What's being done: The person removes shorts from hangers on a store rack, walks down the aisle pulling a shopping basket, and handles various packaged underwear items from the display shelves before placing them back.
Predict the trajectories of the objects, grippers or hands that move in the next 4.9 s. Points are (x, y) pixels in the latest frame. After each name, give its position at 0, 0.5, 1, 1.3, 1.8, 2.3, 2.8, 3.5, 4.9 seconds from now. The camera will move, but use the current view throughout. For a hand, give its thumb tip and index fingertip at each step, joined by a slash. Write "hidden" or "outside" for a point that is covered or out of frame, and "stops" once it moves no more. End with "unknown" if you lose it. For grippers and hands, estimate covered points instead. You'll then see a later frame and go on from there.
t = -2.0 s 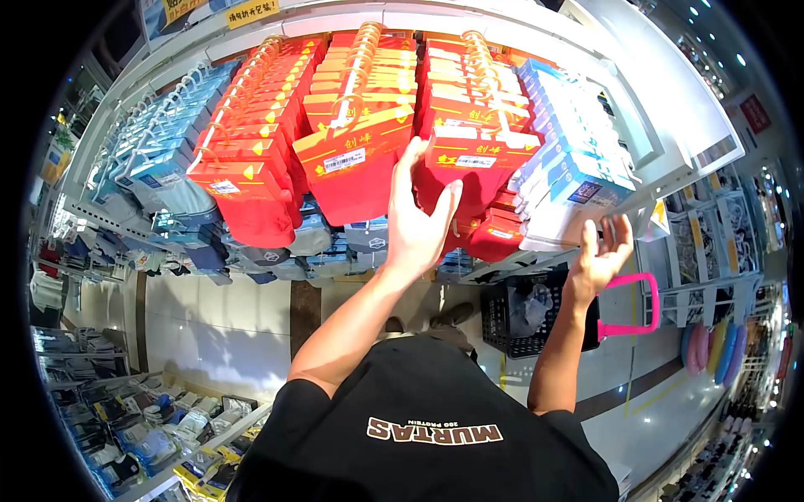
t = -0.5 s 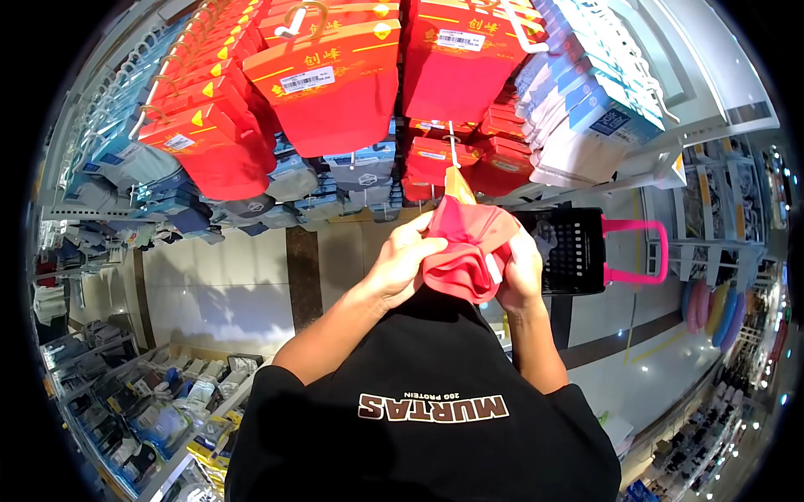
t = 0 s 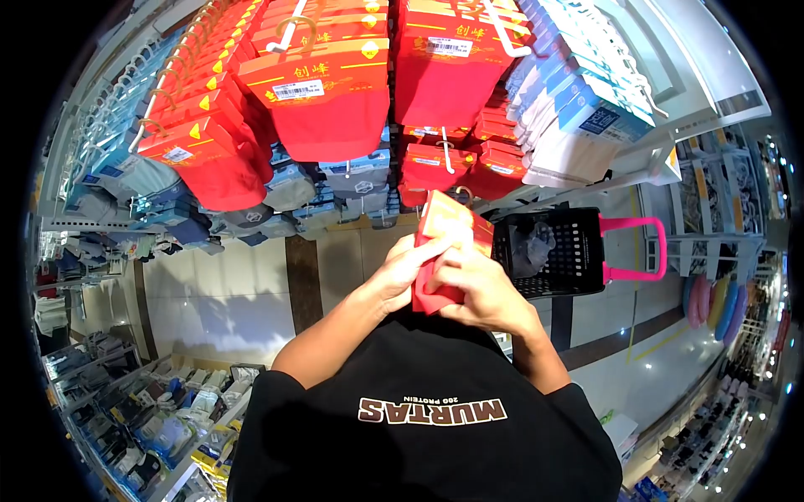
red underwear pack with orange header: (446, 248) (454, 209) (447, 94) (457, 95) stops
red underwear pack with orange header: (322, 107) (322, 107) (322, 107) (322, 107) (335, 119) (421, 217) (446, 205) (460, 255) (479, 242)
left hand: (444, 236)/(456, 232) (448, 211)/(451, 180) (362, 185)/(351, 167) (293, 128)/(233, 112) (274, 133)/(285, 104) (373, 193)/(396, 184) (448, 243)/(438, 194) (454, 248)/(459, 222) (480, 269)/(452, 235)
right hand: (442, 305)/(437, 285) (504, 184)/(499, 155) (491, 75)/(494, 57) (460, 147)/(513, 107) (458, 220)/(464, 201) (473, 211)/(488, 179) (454, 231)/(479, 171) (504, 242)/(456, 219) (509, 241)/(511, 236)

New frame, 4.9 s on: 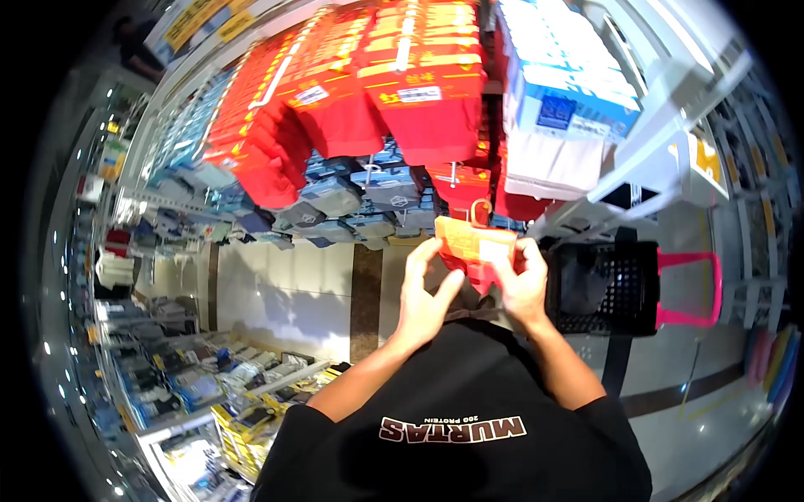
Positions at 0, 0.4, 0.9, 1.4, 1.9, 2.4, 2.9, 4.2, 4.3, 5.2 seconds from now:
red underwear pack with orange header: (475, 254) (422, 262) (414, 291) (312, 131) (323, 122) (323, 129) stops
red underwear pack with gold lettering: (254, 169) (254, 169) (254, 169) (254, 169) (254, 172) (236, 208) (302, 260) (316, 263) stops
left hand: (460, 277)/(439, 242) (419, 276)/(409, 251) (391, 282)/(387, 268) (260, 218)/(259, 210) (219, 171)/(217, 158) (203, 212)/(207, 196) (276, 265)/(287, 257) (288, 276)/(295, 248) (297, 284)/(301, 250) (303, 258)/(307, 244)
right hand: (495, 253)/(501, 249) (426, 312)/(423, 272) (416, 271)/(413, 264) (295, 103)/(303, 92) (317, 120)/(337, 84) (291, 230)/(298, 201) (304, 240)/(324, 220) (329, 244)/(319, 243) (326, 243)/(317, 242) (302, 249)/(305, 240)

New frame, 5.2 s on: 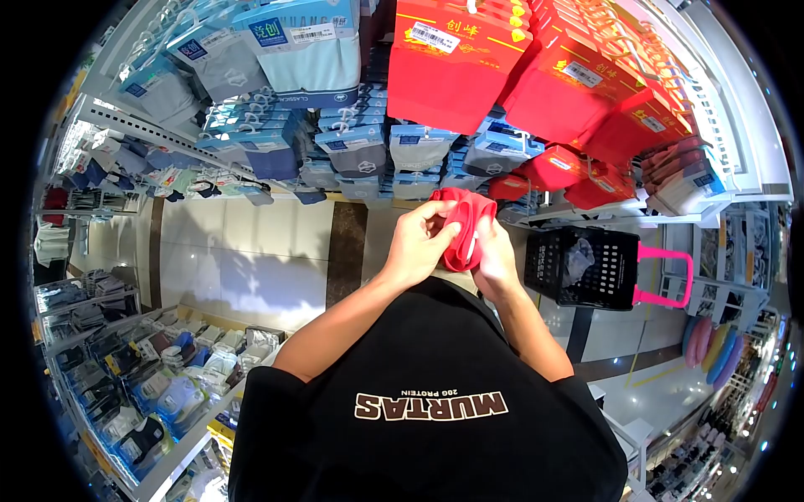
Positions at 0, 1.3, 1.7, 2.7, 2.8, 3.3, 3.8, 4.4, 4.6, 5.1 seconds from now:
red underwear pack with gold lettering: (464, 230) (471, 178) (444, 83) (440, 78) stops
mint underwear pack with navy waistband: (308, 55) (308, 55) (308, 55) (359, 198) (370, 215) (369, 214) (387, 217) (408, 235) (402, 232) (399, 228)
left hand: (458, 224)/(459, 206) (390, 197)/(407, 195) (262, 69)/(237, 64) (284, 186)/(306, 180) (306, 199)/(329, 192) (325, 189)/(348, 188) (354, 184)/(373, 182) (411, 243)/(390, 211) (392, 226)/(375, 196) (368, 216)/(368, 191)
right hand: (478, 214)/(461, 200) (545, 158)/(543, 139) (506, 53)/(510, 43) (388, 272)/(393, 220) (376, 296)/(370, 236) (384, 253)/(381, 234) (388, 279)/(390, 236) (415, 211)/(401, 213) (406, 218)/(397, 215) (410, 207)/(413, 219)

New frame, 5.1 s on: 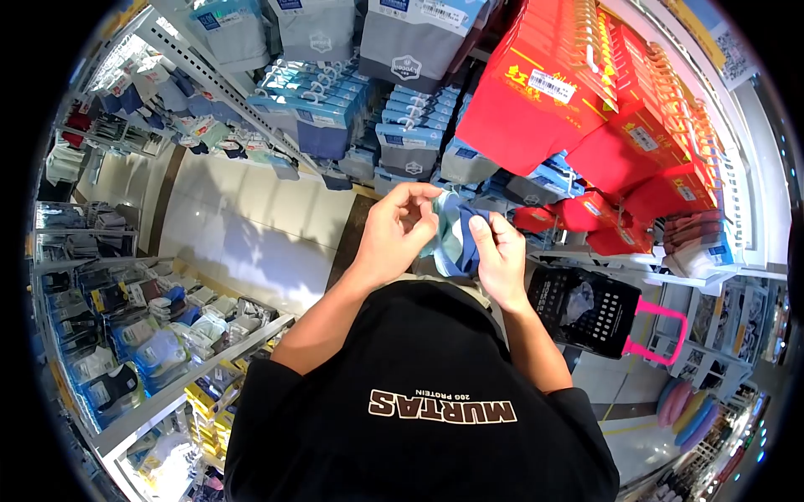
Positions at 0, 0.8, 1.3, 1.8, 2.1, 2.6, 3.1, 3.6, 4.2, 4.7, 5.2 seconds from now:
mint underwear pack with navy waistband: (454, 235) (399, 188) (405, 51) (407, 37) stops
gray underwear pack with hexagon logo: (315, 28) (315, 28) (315, 28) (315, 28) (317, 21) (275, 41) (384, 158) (341, 168) (310, 158) (313, 178) (311, 181)
left hand: (431, 216)/(435, 192) (368, 192)/(381, 169) (365, 78)/(369, 74) (292, 25)/(263, 26) outside/(279, 5) (232, 29)/(237, 35) (337, 125)/(341, 125) (310, 154)/(325, 149) (277, 171)/(291, 133) (271, 171)/(296, 144) (267, 179)/(291, 148)
right hand: (473, 218)/(470, 230) (461, 184)/(467, 162) (432, 16)/(432, 13) (418, 130)/(463, 80) (440, 189)/(449, 150) (434, 194)/(429, 175) (421, 146)/(410, 114) (358, 156)/(403, 124) (292, 167)/(291, 162) (302, 162)/(293, 170) (301, 166)/(293, 172)

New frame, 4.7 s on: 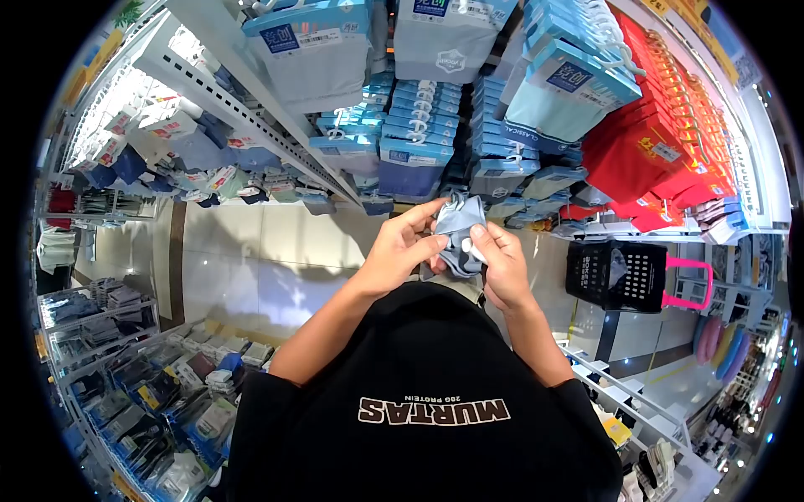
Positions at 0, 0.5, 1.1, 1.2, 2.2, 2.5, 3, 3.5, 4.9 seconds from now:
gray underwear pack with hexagon logo: (461, 233) (454, 235) (458, 232) (456, 233) (454, 233) (445, 232) (431, 202) (450, 60) (438, 51)
light gray underwear pack with blue header: (314, 58) (314, 58) (314, 58) (314, 58) (314, 58) (314, 58) (314, 58) (314, 58) (434, 217)
left hand: (442, 240)/(448, 202) (435, 249)/(435, 205) (433, 242)/(439, 213) (434, 242)/(439, 215) (429, 236)/(430, 221) (397, 208)/(424, 220) (415, 207)/(428, 195) (294, 88)/(262, 73) (414, 203)/(426, 202)
right hand: (476, 226)/(459, 233) (469, 229)/(453, 234) (444, 260)/(446, 230) (447, 253)/(446, 231) (463, 244)/(463, 223) (460, 258)/(459, 239) (482, 197)/(489, 168) (491, 42)/(489, 33) (441, 267)/(444, 231)

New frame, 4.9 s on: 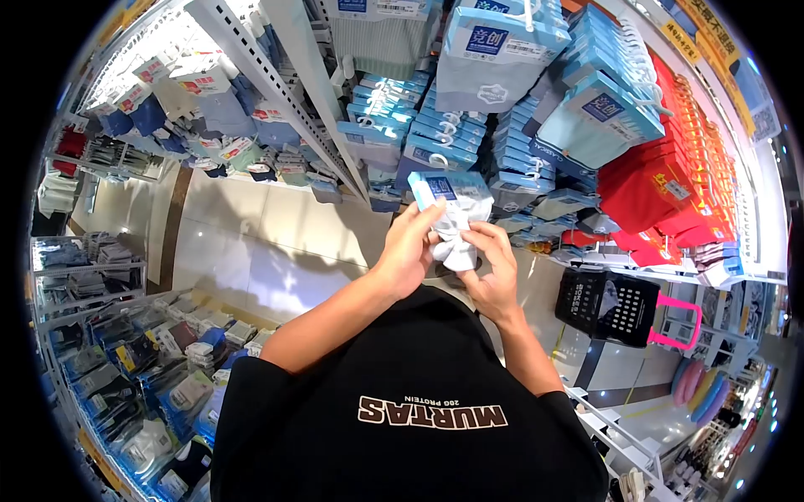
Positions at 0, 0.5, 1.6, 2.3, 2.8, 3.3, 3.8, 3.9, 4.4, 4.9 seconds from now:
light gray underwear pack with blue header: (451, 218) (480, 246) (478, 251) (435, 229) (387, 144) (367, 40) stops
pale lavender underwear pack with blue header: (371, 147) (371, 147) (371, 147) (371, 147) (371, 147) (371, 147) (371, 147) (371, 147) (368, 160) (409, 230)
left hand: (439, 199)/(449, 201) (481, 263)/(471, 216) (456, 235)/(455, 243) (425, 218)/(436, 203) (331, 171)/(348, 151) (357, 185)/(365, 182) (371, 179)/(357, 167) (357, 163)/(332, 145) (356, 157)/(354, 149) (387, 210)/(392, 204)
right hand: (453, 267)/(463, 232) (491, 239)/(481, 240) (488, 247)/(489, 228) (498, 232)/(506, 211) (415, 125)/(433, 97) (364, 14)/outside (425, 211)/(432, 190) (444, 244)/(450, 228) (459, 263)/(462, 254) (443, 233)/(443, 218)

